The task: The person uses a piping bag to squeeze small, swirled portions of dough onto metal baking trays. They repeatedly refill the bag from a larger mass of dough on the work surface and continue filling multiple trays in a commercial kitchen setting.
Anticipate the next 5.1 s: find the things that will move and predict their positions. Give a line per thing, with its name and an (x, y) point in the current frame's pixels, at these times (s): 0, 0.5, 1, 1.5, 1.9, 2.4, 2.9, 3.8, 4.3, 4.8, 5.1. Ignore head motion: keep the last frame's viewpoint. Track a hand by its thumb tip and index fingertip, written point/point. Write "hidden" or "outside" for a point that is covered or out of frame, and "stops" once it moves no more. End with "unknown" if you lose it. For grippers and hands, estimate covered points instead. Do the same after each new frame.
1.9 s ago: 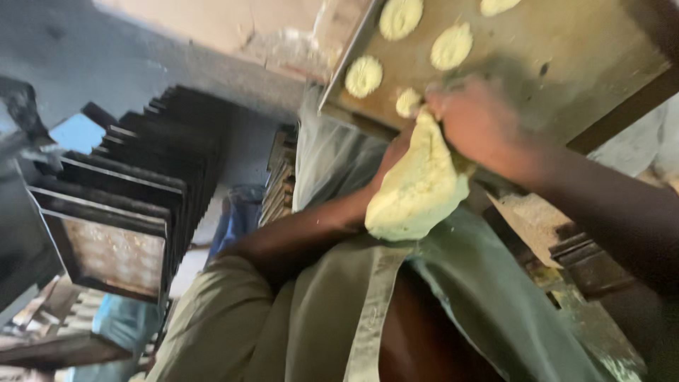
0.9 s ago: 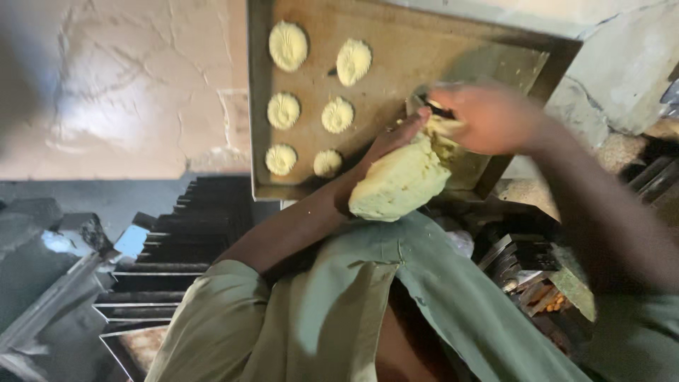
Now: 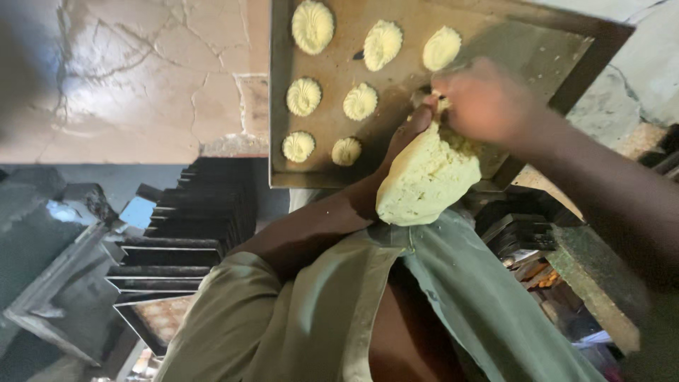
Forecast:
lump of yellow dough: (426, 178) (407, 204) (399, 225) (419, 181) (464, 165) (481, 156) (459, 192) (438, 215) (470, 207) (529, 185) (471, 187)
small metal piping nozzle: (422, 98) hidden hidden hidden hidden hidden hidden hidden (501, 142) (549, 108) (500, 123)
left hand: (428, 102)/(454, 117) (407, 140)/(424, 144) (390, 163)/(417, 156) (432, 124)/(460, 130) (497, 98)/(523, 115) (494, 72)/(529, 101) (465, 121)/(489, 133) (434, 151)/(455, 157) (498, 154)/(513, 155) (573, 122)/(589, 123) (502, 130)/(514, 135)
right hand: (456, 113)/(445, 91) (441, 181)/(428, 145) (421, 178)/(407, 149) (485, 196)/(489, 152) (504, 140)/(496, 107) (502, 86)/(504, 67) (474, 126)/(466, 119) (445, 147)/(441, 139) (520, 182)/(532, 144) (551, 188)/(567, 154) (522, 143)/(521, 121)

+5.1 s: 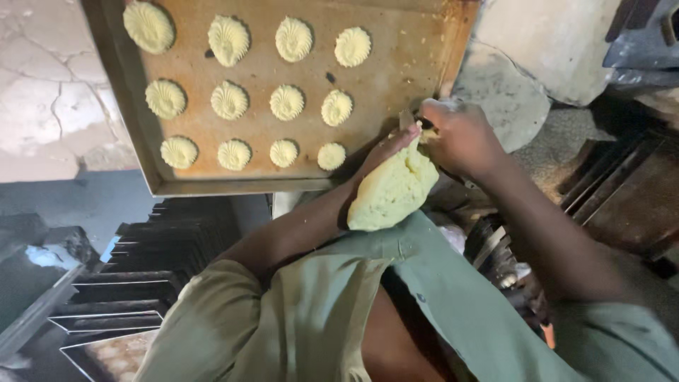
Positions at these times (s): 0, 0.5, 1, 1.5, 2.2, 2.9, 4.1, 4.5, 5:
lump of yellow dough: (393, 189) (432, 150) (410, 173) (398, 202) (406, 223) (373, 245) (271, 209) (284, 230) (258, 215)
metal baking tray: (284, 93) (284, 93) (284, 93) (284, 93) (284, 93) (284, 93) (284, 93) (272, 72) (343, 140)
small metal piping nozzle: (407, 120) (417, 70) (396, 104) hidden hidden (411, 184) (328, 144) (323, 167) hidden
left hand: (410, 126)/(425, 131) (426, 62)/(463, 82) (406, 106)/(431, 113) (404, 146)/(430, 159) (397, 164)/(418, 168) (393, 188)/(436, 200) (331, 174)/(335, 170) (318, 188)/(348, 179) (300, 190)/(331, 192)
right hand: (429, 137)/(424, 115) (448, 77)/(445, 64) (436, 112)/(433, 105) (431, 167)/(423, 144) (406, 162)/(411, 150) (416, 257)/(450, 200) (377, 120)/(348, 94) (407, 127)/(410, 127) (390, 195)/(401, 194)

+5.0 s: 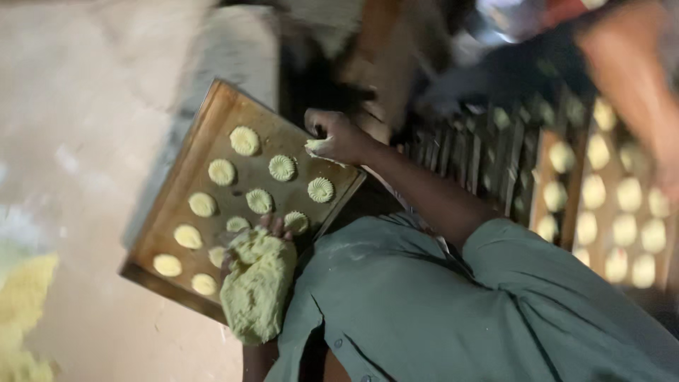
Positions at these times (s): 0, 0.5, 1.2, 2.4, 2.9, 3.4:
lump of yellow dough: (258, 284) (299, 300) (259, 316) outside outside outside
metal baking tray: (242, 204) (512, 175) (672, 203) hidden hidden hidden
metal baking tray: hidden hidden hidden outside outside (100, 233)
left hand: (238, 255)/(263, 222) (297, 257)/(332, 248) (237, 275)/(274, 252) outside outside outside
right hand: (308, 148)/(313, 134) (613, 306)/(634, 289) (393, 171)/(395, 166) outside unknown

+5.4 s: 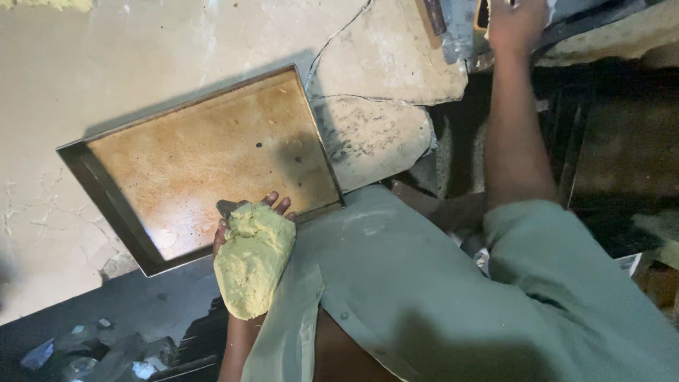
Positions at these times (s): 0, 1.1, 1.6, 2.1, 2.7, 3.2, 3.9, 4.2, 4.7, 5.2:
lump of yellow dough: (254, 260) (198, 252) (203, 242) (185, 214) (208, 247) (213, 269) (210, 266) (213, 254) (220, 214) (209, 244)
small metal piping nozzle: (227, 208) (189, 196) (181, 185) (152, 166) (169, 202) (182, 229) (181, 211) (204, 196) (196, 157) (198, 186)
left hand: (218, 222)/(251, 200) (191, 207)/(213, 207) (178, 193)/(202, 187) (147, 170)/(172, 160) (173, 198)/(191, 194) (180, 228)/(197, 222) (179, 223)/(205, 213) (198, 203)/(221, 200) (200, 158)/(217, 162) (198, 191)/(213, 195)

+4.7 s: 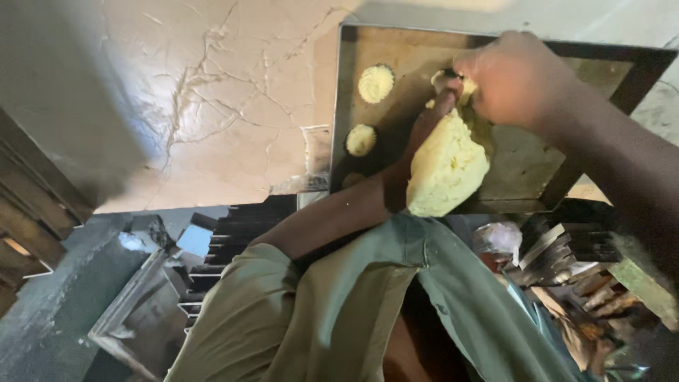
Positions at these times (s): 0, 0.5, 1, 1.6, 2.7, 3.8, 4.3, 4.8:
lump of yellow dough: (448, 167) (426, 198) (414, 230) (411, 249) (461, 188) (484, 205) (459, 231) (455, 230)
small metal piping nozzle: (442, 81) (433, 121) (425, 160) hidden (485, 120) hidden hidden hidden
left hand: (456, 86)/(472, 99) (433, 129)/(452, 142) (419, 161)/(439, 173) (407, 192)/(424, 192) (493, 131)/(495, 139) (477, 136)/(495, 156) (465, 168)/(478, 184) (448, 173)/(461, 181)
right hand: (480, 99)/(467, 73) (456, 148)/(459, 133) (438, 184)/(436, 160) (427, 196)/(415, 177) (520, 151)/(498, 114) (490, 131)/(480, 125) (483, 179)/(469, 162) (460, 172)/(459, 161)

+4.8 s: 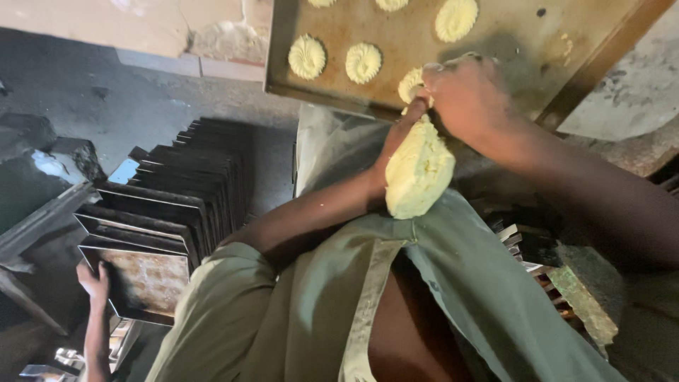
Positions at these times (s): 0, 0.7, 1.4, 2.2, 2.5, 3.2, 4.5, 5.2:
lump of yellow dough: (419, 170) (460, 133) (538, 91) (470, 157) (462, 172) (446, 160) (556, 127) (520, 162)
left hand: (425, 97)/(437, 112) (511, 63)/(518, 77) (573, 9)/(579, 27) (504, 84)/(517, 98) (497, 100)/(510, 114) (464, 105)/(485, 117) (589, 69)/(581, 69) (550, 106)/(550, 103)
right hand: (438, 96)/(440, 87) (539, 113)/(568, 60) (561, 12)/outside (513, 107)/(513, 84) (511, 123)/(506, 110) (499, 164)/(510, 112) (593, 45)/(607, 30) (552, 87)/(557, 77)

